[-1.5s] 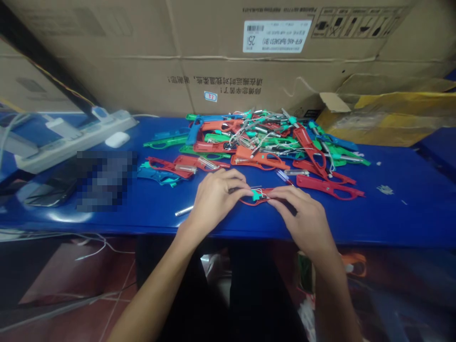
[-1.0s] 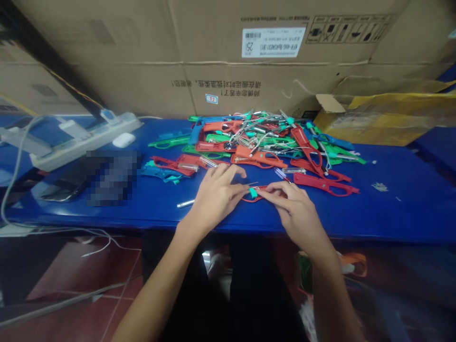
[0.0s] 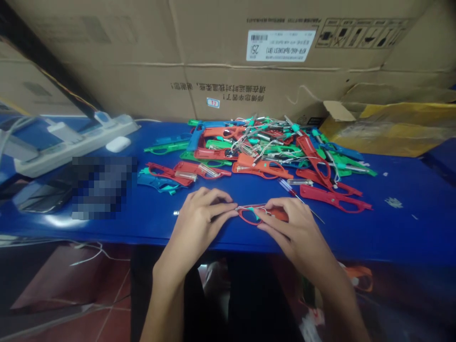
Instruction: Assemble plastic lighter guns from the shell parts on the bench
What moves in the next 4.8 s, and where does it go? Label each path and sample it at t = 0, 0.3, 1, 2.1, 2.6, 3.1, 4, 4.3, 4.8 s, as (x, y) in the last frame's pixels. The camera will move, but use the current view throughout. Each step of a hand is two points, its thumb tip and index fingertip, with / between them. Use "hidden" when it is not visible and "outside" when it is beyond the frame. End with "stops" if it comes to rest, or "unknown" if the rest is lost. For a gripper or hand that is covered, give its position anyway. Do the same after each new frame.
red lighter shell with green trigger and metal nozzle: (253, 214) (252, 214) (254, 215) (255, 218) (254, 220) (256, 222) (259, 220) (266, 224) (266, 224)
small clear gas canister with metal valve: (276, 209) (274, 208) hidden hidden hidden hidden hidden (198, 169) (207, 152)
left hand: (237, 211)/(241, 209) (233, 212)/(240, 208) (235, 214)/(241, 214) (235, 215)/(239, 214) (235, 215)/(235, 213) (237, 216)/(239, 212) (242, 216)/(241, 213) (207, 178)/(210, 168) (205, 158)/(206, 150)
right hand: (261, 224)/(252, 210) (262, 224)/(254, 212) (258, 220)/(257, 207) (256, 233)/(255, 216) (266, 221)/(265, 220) (255, 234)/(260, 218) (256, 231)/(259, 206) (366, 230)/(352, 230) (384, 198)/(391, 203)

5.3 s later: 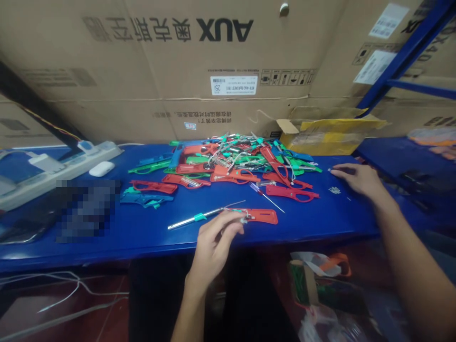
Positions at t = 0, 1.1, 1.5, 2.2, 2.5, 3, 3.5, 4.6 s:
small clear gas canister with metal valve: (242, 218) (222, 207) (229, 210) (233, 216) (234, 216) (238, 215) (237, 215) (250, 203)
left hand: (238, 224)/(247, 219) (226, 213)/(230, 196) (227, 215)/(238, 206) (229, 218)/(242, 208) (230, 217)/(244, 208) (229, 217)/(246, 208) (229, 218)/(246, 206) (245, 219)/(248, 197)
right hand: (332, 163)/(338, 168) (239, 209)/(242, 204) (241, 213)/(240, 212) (243, 218)/(244, 216) (245, 218)/(247, 216) (243, 214)/(255, 215) (242, 213)/(247, 212) (251, 209)/(249, 201)

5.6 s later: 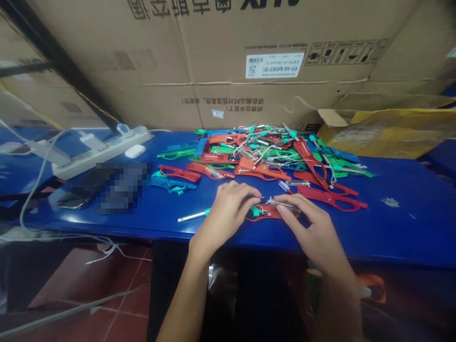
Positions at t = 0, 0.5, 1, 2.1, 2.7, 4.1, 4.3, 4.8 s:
small clear gas canister with metal valve: (284, 203) (282, 206) (282, 207) (278, 208) (276, 209) (274, 209) stops
left hand: (260, 199)/(261, 200) (261, 204)/(264, 207) (262, 205)/(265, 209) (263, 206)/(266, 210) (262, 207)/(265, 211) (260, 205)/(263, 212) (264, 206)/(265, 211) (266, 210)/(265, 211)
right hand: (278, 206)/(273, 201) (279, 209)/(273, 204) (277, 211)/(272, 205) (276, 212)/(268, 206) stops

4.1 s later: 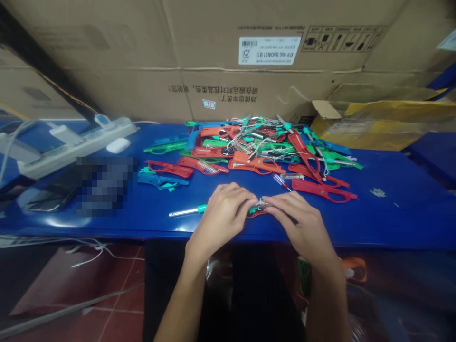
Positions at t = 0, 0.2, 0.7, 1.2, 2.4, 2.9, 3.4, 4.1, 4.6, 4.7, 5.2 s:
red lighter shell with green trigger and metal nozzle: (255, 210) (255, 210) (255, 211) (247, 208) (250, 214) (251, 215) (253, 221) (249, 218) stops
small clear gas canister with metal valve: (269, 204) (270, 202) (268, 202) (273, 202) (274, 207) (274, 209) (274, 209) (274, 215) stops
left hand: (256, 200)/(259, 208) (260, 201)/(261, 206) (262, 205)/(260, 206) (226, 201)/(228, 195) (235, 217)/(235, 213) (234, 216)/(238, 213) (232, 218)/(236, 217) (230, 215)/(234, 213) stops
right hand: (269, 208)/(260, 202) (272, 206)/(263, 200) (271, 207)/(262, 201) (271, 206)/(265, 202) (273, 209)/(267, 209) (273, 211)/(265, 211) (273, 211)/(266, 211) (279, 217)/(267, 217) stops

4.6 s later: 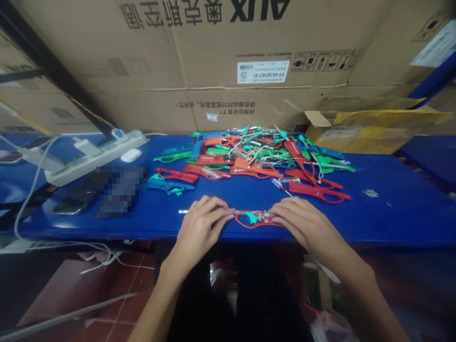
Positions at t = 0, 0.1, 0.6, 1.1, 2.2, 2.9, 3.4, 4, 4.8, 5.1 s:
right hand: (275, 220)/(268, 217) (277, 219)/(268, 216) (277, 220)/(267, 218) (278, 217)/(268, 218) (270, 218)/(261, 215) (266, 214)/(266, 216) (274, 211)/(270, 213) (276, 211)/(268, 214) (275, 216)/(269, 213) (277, 215)/(267, 212)

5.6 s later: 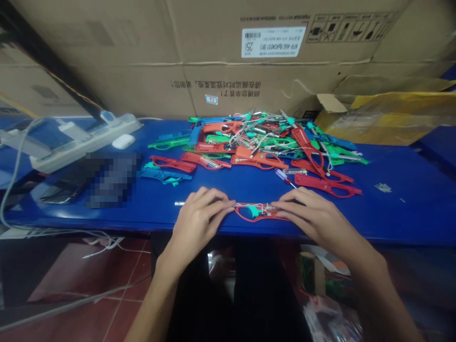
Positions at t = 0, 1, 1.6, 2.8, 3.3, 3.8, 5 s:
small clear gas canister with metal valve: (274, 207) (271, 203) (265, 202) (266, 195) (265, 194) (265, 194) (269, 198)
left hand: (232, 207)/(237, 205) (228, 203)/(230, 191) (252, 208)/(255, 202) (254, 208)/(255, 200) (256, 210)/(255, 205) (257, 210)/(255, 208) (253, 203)/(251, 198)
right hand: (281, 214)/(268, 209) (275, 206)/(269, 207) (265, 208)/(265, 212) (272, 205)/(260, 194) (275, 203)/(261, 196) (273, 202)/(259, 195) (276, 201)/(264, 197)

